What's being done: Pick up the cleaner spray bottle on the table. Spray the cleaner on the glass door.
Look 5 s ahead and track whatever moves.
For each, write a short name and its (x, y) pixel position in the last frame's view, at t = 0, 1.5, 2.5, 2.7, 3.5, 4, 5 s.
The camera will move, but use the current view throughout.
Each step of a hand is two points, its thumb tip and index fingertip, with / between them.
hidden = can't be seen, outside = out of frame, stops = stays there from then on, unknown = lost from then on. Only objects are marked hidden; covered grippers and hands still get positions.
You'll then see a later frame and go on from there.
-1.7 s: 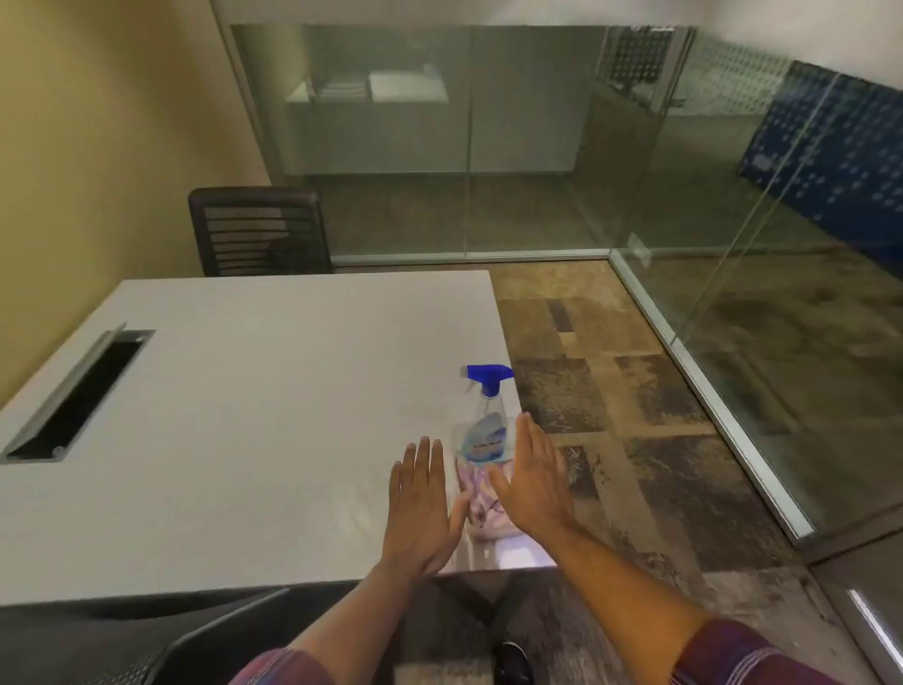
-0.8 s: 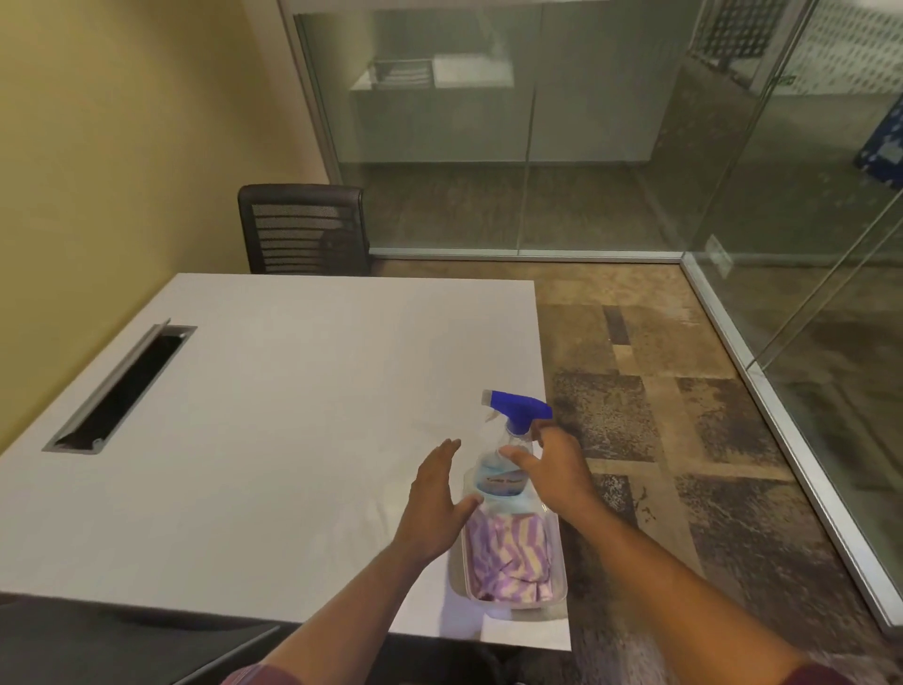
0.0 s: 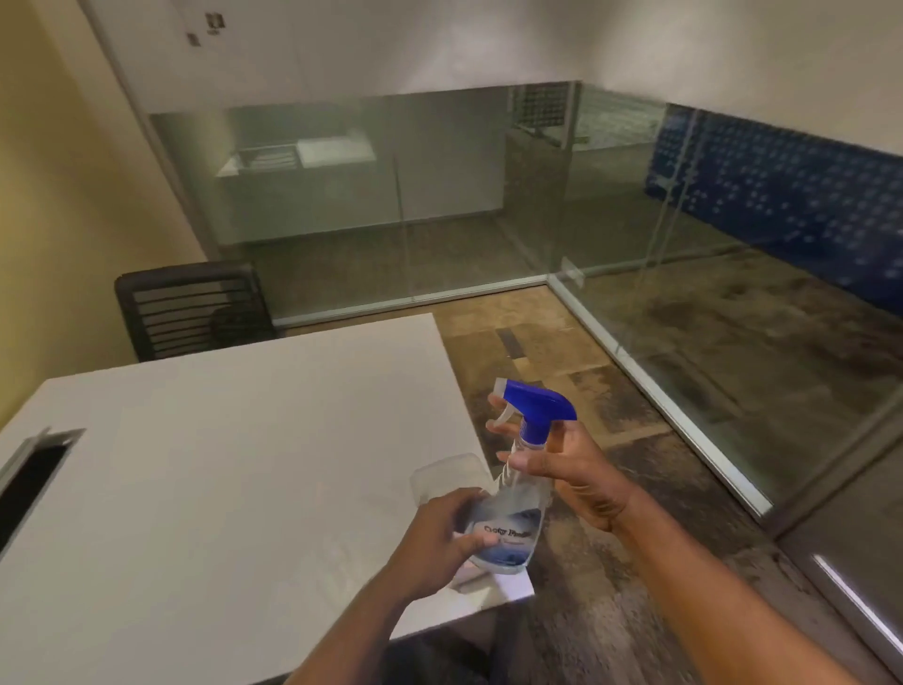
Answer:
clear spray bottle with blue trigger head: (519, 487) outside outside outside outside hidden hidden
left hand: (502, 534)/(497, 504) outside outside outside outside outside outside
right hand: (511, 463)/(509, 412) outside outside outside unknown

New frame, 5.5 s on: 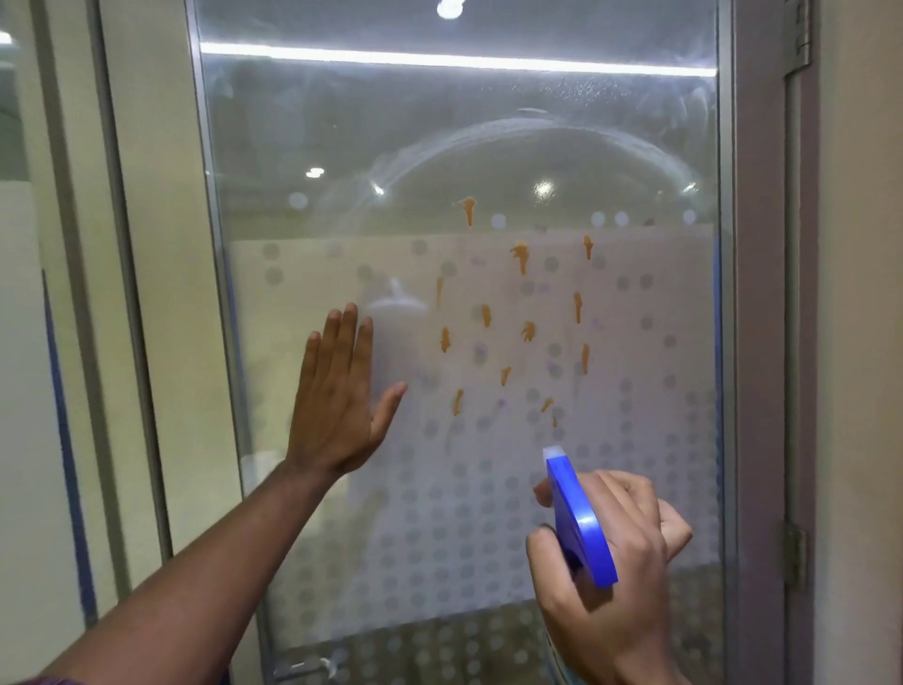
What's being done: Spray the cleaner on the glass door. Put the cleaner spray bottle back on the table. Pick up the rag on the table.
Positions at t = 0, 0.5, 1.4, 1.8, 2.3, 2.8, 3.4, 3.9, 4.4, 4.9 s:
clear spray bottle with blue trigger head: (574, 565) (476, 661) outside hidden hidden hidden hidden hidden hidden hidden
left hand: (394, 381)/(356, 320) (372, 533)/(348, 469) outside unknown
right hand: (552, 534)/(538, 515) (462, 569)/(446, 549) outside unknown

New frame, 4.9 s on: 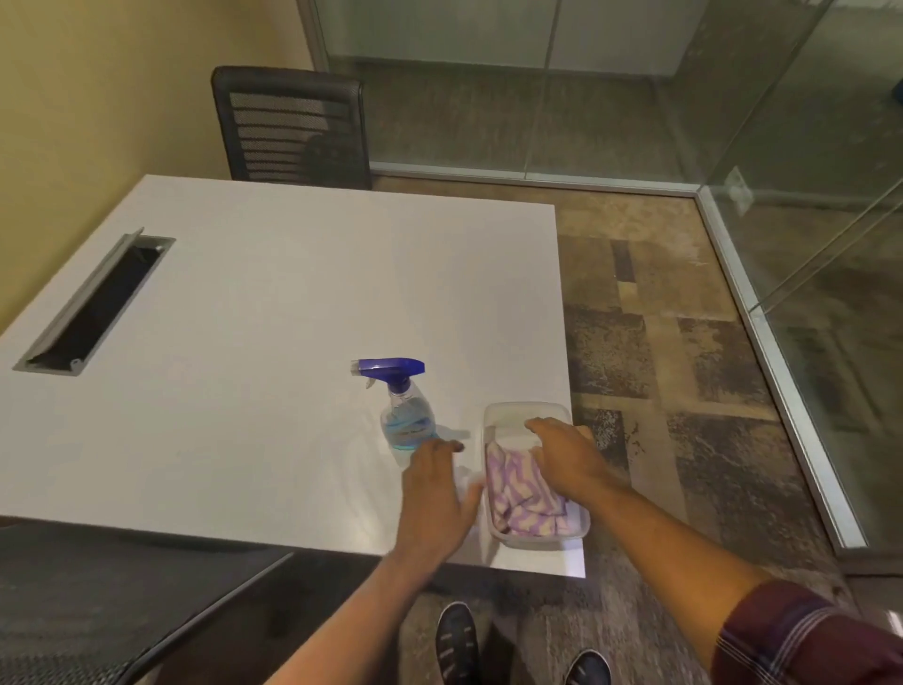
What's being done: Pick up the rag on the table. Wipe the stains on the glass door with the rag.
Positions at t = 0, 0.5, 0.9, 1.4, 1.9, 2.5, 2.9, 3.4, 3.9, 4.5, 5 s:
purple and white zigzag rag: (526, 494) (526, 494) (521, 488) (549, 439) (564, 426) (583, 434) (622, 451) (655, 428) (688, 439) (895, 490) outside
left hand: (495, 475)/(465, 443) (533, 527)/(503, 438) (534, 529)/(502, 439) (536, 457)/(509, 418) (544, 431)/(545, 419) (509, 428)/(518, 407) (607, 422)/(602, 398) (588, 449)/(588, 443) (647, 429)/(643, 420) (864, 456)/(871, 449) outside
right hand: (539, 446)/(528, 419) (543, 492)/(538, 442) (545, 492)/(550, 476) (576, 471)/(592, 459) (572, 450)/(583, 396) (658, 380)/(627, 383) (658, 376)/(629, 364) (716, 361)/(701, 365) (799, 377)/(792, 366) outside outside

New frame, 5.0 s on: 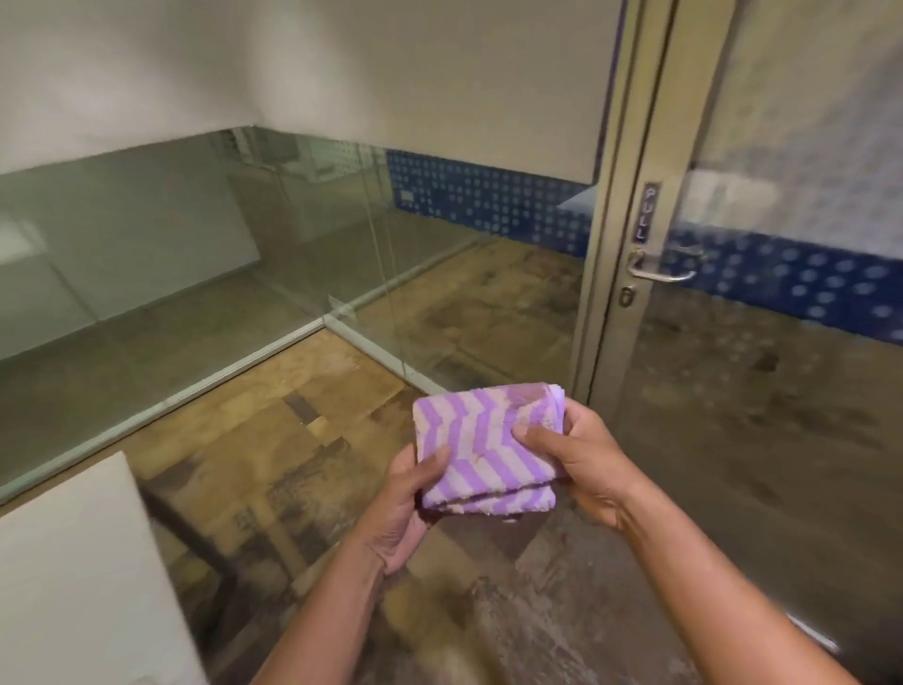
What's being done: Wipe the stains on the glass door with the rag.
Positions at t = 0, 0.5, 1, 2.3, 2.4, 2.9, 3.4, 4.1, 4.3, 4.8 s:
purple and white zigzag rag: (487, 449) (661, 356) (766, 241) outside outside outside outside outside outside outside
left hand: (468, 446)/(472, 427) (666, 368)/(664, 343) (772, 270)/(790, 222) outside outside outside outside stops
right hand: (523, 431)/(522, 409) (714, 337)/(754, 318) (799, 199)/(792, 217) outside outside outside outside outside outside outside

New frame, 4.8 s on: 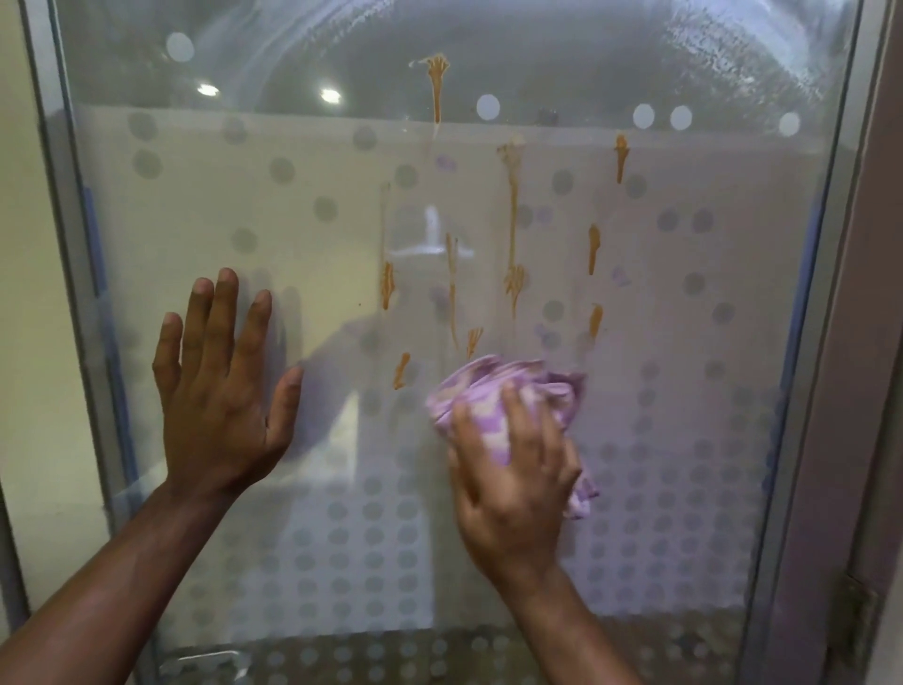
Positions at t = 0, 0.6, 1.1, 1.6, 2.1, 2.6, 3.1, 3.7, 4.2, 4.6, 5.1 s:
purple and white zigzag rag: (505, 412) (603, 398) (544, 381) (394, 384) (541, 367) (399, 408) (301, 427) (261, 466) (497, 414) (364, 487) (686, 404)
left hand: (289, 363)/(248, 292) (290, 366)/(248, 293) (289, 363)/(248, 291) (247, 333)/(217, 269) (247, 330)/(211, 259) (242, 332)/(207, 258) (206, 333)/(206, 265) (119, 334)/(188, 274) (206, 355)/(187, 284) (276, 389)/(247, 323) (309, 346)/(272, 280)
right hand: (463, 446)/(462, 409) (553, 396)/(585, 368) (531, 394)/(564, 356) (380, 412)/(405, 365) (516, 369)/(575, 359) (418, 440)/(441, 399) (287, 462)/(303, 418) (266, 480)/(253, 454) (497, 453)/(529, 411) (371, 523)/(365, 484) (672, 430)/(715, 385)

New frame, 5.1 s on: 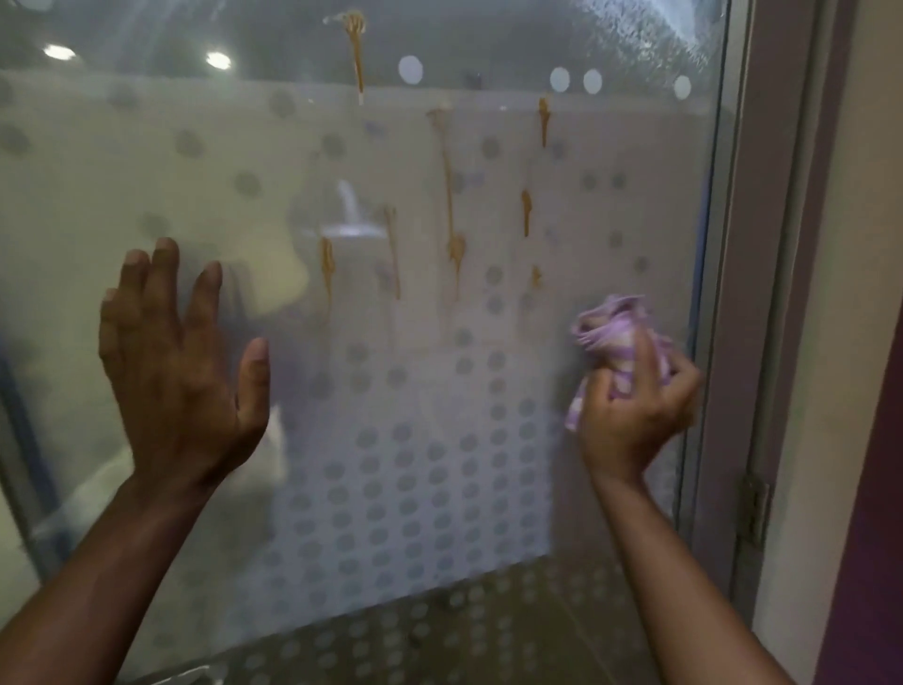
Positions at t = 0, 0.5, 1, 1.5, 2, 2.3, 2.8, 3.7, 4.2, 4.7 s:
purple and white zigzag rag: (617, 349) (497, 374) (638, 198) (550, 254) (490, 271) (450, 304) (504, 204) (463, 216) (420, 232) (267, 282)
left hand: (249, 334)/(197, 267) (244, 314)/(188, 244) (241, 319)/(187, 246) (246, 318)/(190, 248) (244, 315)/(191, 244) (245, 317)/(192, 244) (250, 315)/(193, 239) (171, 267)/(110, 186) (168, 271)/(113, 186) (149, 281)/(110, 182)
right hand: (607, 373)/(639, 329) (503, 394)/(507, 355) (621, 208)/(655, 171) (571, 264)/(594, 226) (481, 303)/(490, 264) (482, 313)/(473, 276) (492, 239)/(517, 193) (433, 257)/(466, 203) (429, 268)/(444, 211) (268, 330)/(265, 283)

